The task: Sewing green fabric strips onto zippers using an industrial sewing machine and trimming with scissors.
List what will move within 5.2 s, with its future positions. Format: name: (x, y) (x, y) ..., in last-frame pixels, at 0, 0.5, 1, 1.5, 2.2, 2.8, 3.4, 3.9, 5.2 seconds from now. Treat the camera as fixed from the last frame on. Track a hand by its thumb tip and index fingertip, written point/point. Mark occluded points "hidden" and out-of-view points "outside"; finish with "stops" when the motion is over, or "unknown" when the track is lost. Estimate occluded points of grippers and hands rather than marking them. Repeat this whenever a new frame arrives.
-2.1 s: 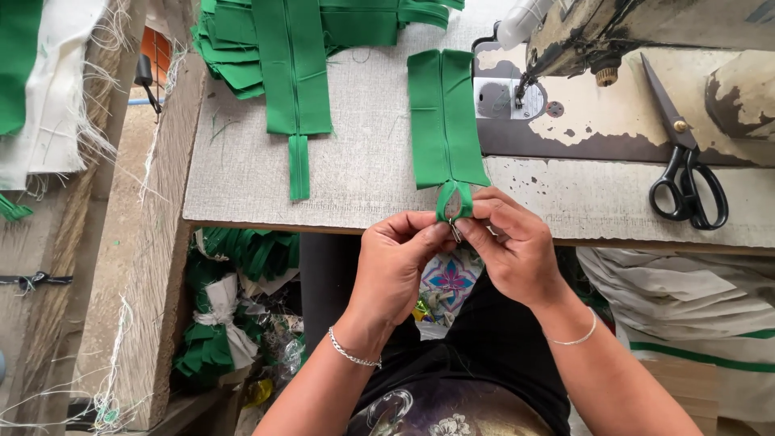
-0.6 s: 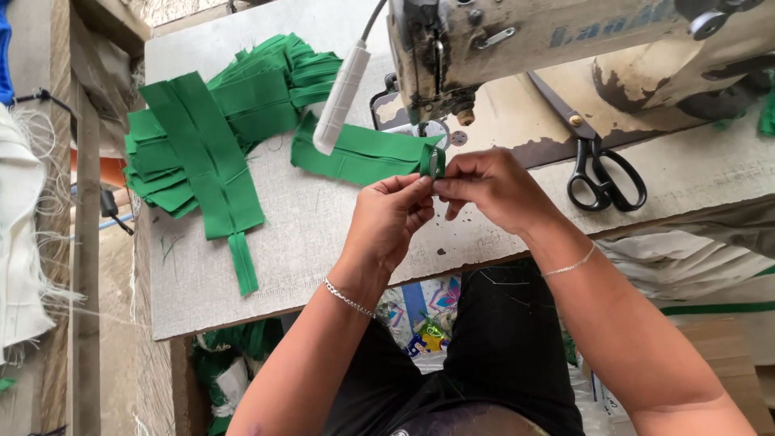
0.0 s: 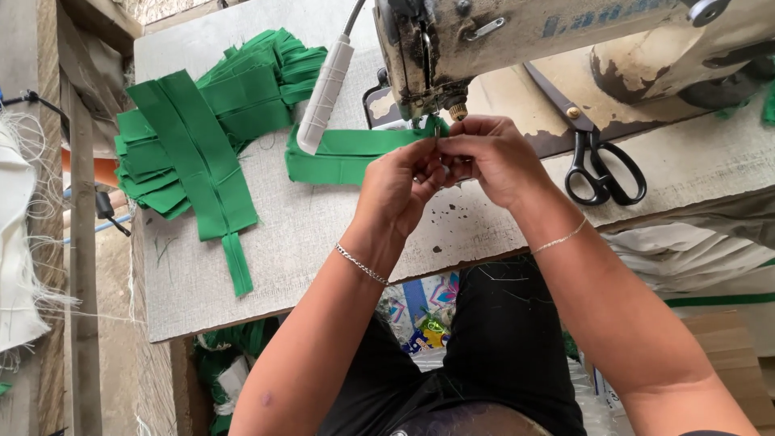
green fabric zipper strip with metal slider: (357, 155) (350, 160) (347, 162) (342, 163) stops
left hand: (433, 142)/(431, 149) (434, 126)/(433, 135) (438, 127)/(438, 135) (434, 131)/(437, 132) (437, 133)/(441, 135) (433, 137)/(438, 141) (433, 140)/(437, 141) (430, 130)/(440, 137) (430, 137)/(435, 135)
right hand: (438, 140)/(439, 146) (438, 129)/(445, 131) (443, 128)/(448, 127) (440, 133)/(440, 137) (445, 131)/(447, 132) (445, 140)/(447, 146) (448, 131)/(443, 142) (446, 132)/(442, 139) (449, 131)/(443, 151)

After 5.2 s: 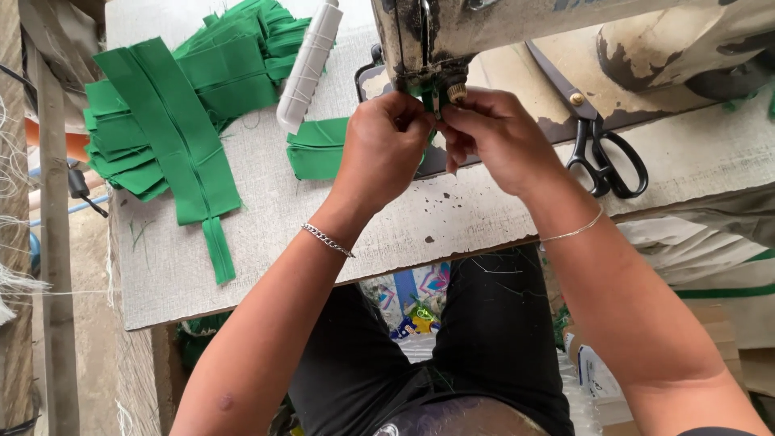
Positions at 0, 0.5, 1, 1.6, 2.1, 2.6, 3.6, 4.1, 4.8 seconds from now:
green fabric zipper strip with metal slider: (329, 149) (328, 156) (354, 130) (351, 169) (314, 239) (317, 217) (302, 207) (278, 197) (287, 199)
left hand: (425, 118)/(430, 117) (428, 133)/(433, 137) (461, 202)/(464, 206) (411, 225)/(386, 177) (394, 280)/(359, 232) (443, 270)/(427, 230) (402, 253)/(388, 227) (370, 258)/(361, 220) (390, 256)/(382, 241)
right hand: (445, 112)/(438, 133) (444, 131)/(443, 151) (463, 186)/(468, 214) (475, 156)/(472, 153) (463, 222)/(460, 211) (449, 235)/(443, 228) (436, 262)/(430, 249) (397, 289)/(388, 275) (407, 282)/(414, 275)

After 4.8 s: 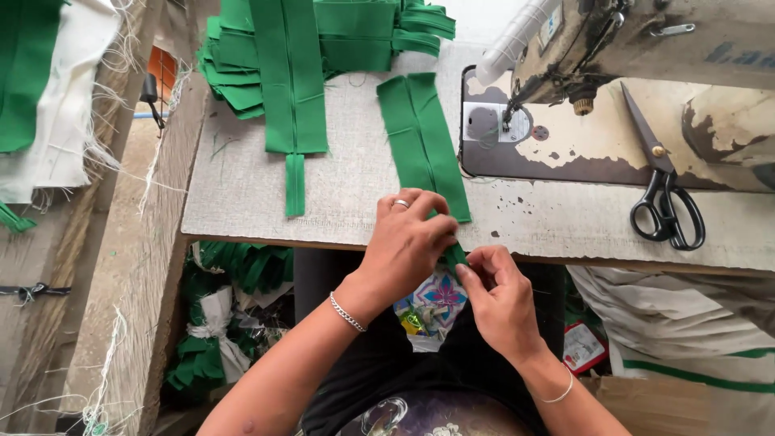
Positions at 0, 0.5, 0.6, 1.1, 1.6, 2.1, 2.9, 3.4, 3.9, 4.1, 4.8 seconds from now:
green fabric zipper strip with metal slider: (423, 149) (418, 156) (418, 159) (394, 212) (375, 235) (245, 335) (199, 276) (176, 245) (176, 245) hidden hidden
green fabric zipper strip: (289, 67) (289, 67) (289, 67) (289, 67) (289, 67) (289, 67) (289, 67) (289, 67) (296, 83) (321, 111) (325, 89)
left hand: (454, 240)/(452, 224) (431, 207)/(443, 180) (431, 219)/(444, 193) (426, 271)/(436, 214) (413, 249)/(428, 217) (260, 343)/(267, 325) (241, 236)/(247, 225) (277, 270)/(277, 266) (353, 291)/(357, 286) (365, 299)/(371, 289) (387, 277)/(387, 274)
right hand: (462, 269)/(470, 264) (496, 262)/(488, 257) (505, 253)/(499, 248) (460, 292)/(471, 223) (472, 282)/(463, 236) (484, 251)/(492, 229) (495, 258)/(503, 224) (320, 196)/(297, 153) (309, 173)/(303, 148) (334, 153)/(321, 144) (347, 131)/(331, 123)

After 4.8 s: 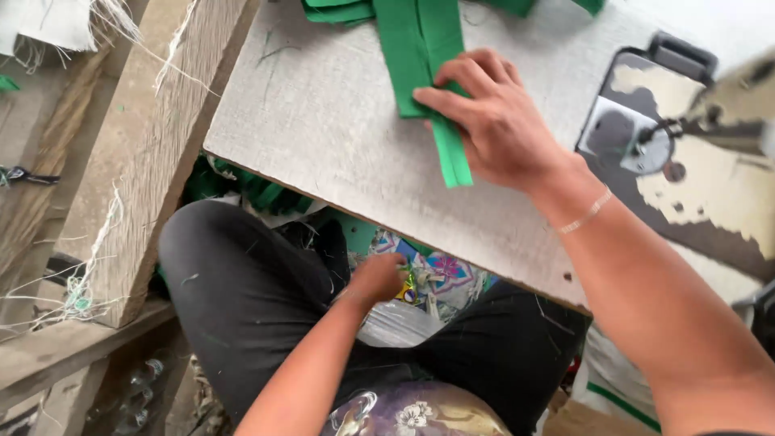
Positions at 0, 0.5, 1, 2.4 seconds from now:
green fabric zipper strip: (420, 42) (401, 64) outside (385, 3)
left hand: (402, 265)/(401, 259) (487, 128)/(491, 129) (460, 121)/(467, 120) (282, 176)/(267, 171)
right hand: (431, 115)/(414, 98) (425, 136)/(416, 134) (414, 112)/(396, 91) (403, 127)/(389, 104)

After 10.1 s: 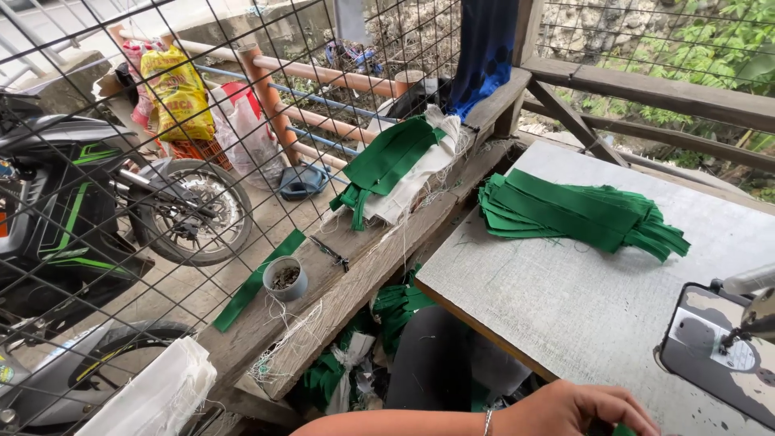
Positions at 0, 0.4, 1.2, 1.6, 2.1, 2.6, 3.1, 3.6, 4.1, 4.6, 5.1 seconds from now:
green fabric zipper strip: (622, 429) (604, 416) (593, 358) (601, 361) (607, 362) (615, 360) (615, 353) (624, 347) (625, 347) (645, 346) (617, 333)
left hand: outside (607, 410)/(612, 401) (679, 379)/(663, 364) (681, 374)/(663, 371) (686, 376)/(666, 371) (691, 372)/(705, 350) (706, 370)/(710, 366) (713, 366)/(717, 350) (710, 356)/(704, 342) (694, 321)/(685, 320) (684, 380)/(707, 371)

